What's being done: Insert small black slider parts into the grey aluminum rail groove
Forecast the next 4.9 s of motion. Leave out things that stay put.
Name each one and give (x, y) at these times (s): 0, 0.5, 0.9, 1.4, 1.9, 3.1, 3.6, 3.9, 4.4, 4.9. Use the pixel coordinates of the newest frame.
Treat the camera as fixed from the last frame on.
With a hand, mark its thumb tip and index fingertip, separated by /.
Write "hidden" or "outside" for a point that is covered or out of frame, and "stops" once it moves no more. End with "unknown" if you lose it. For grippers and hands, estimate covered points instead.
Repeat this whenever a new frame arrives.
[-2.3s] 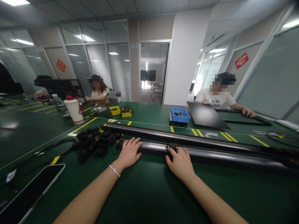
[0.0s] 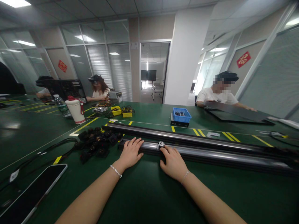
small black slider part: (161, 144) (159, 145) (157, 144) (154, 144) (152, 144) (148, 143) (144, 143) (138, 142) (132, 142) (126, 141)
left hand: (141, 153)/(144, 142) (141, 153)/(144, 141) (141, 153)/(144, 139) (141, 153)/(143, 139) (142, 153)/(143, 139) (149, 156)/(152, 146) (146, 155)/(149, 144) (141, 153)/(144, 144) (136, 154)/(138, 143) (134, 150)/(133, 142)
right hand: (162, 160)/(160, 149) (161, 159)/(159, 151) (159, 159)/(158, 151) (157, 160)/(155, 150) (155, 161)/(153, 149) (168, 147)/(168, 142) stops

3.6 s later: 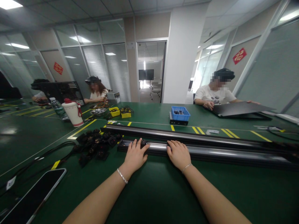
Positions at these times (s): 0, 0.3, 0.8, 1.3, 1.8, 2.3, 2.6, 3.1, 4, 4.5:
small black slider part: (143, 143) (138, 143) (131, 143) (125, 142) (120, 142) (119, 141) (119, 141) (119, 138) (115, 139) hidden
left hand: (146, 155)/(149, 144) (141, 154)/(144, 144) (137, 155)/(138, 143) (134, 151)/(133, 142) (128, 151)/(127, 142) (127, 148)/(126, 142) (128, 147)/(125, 143) (123, 141)/(124, 141) (116, 142)/(114, 137) (113, 140)/(111, 131)

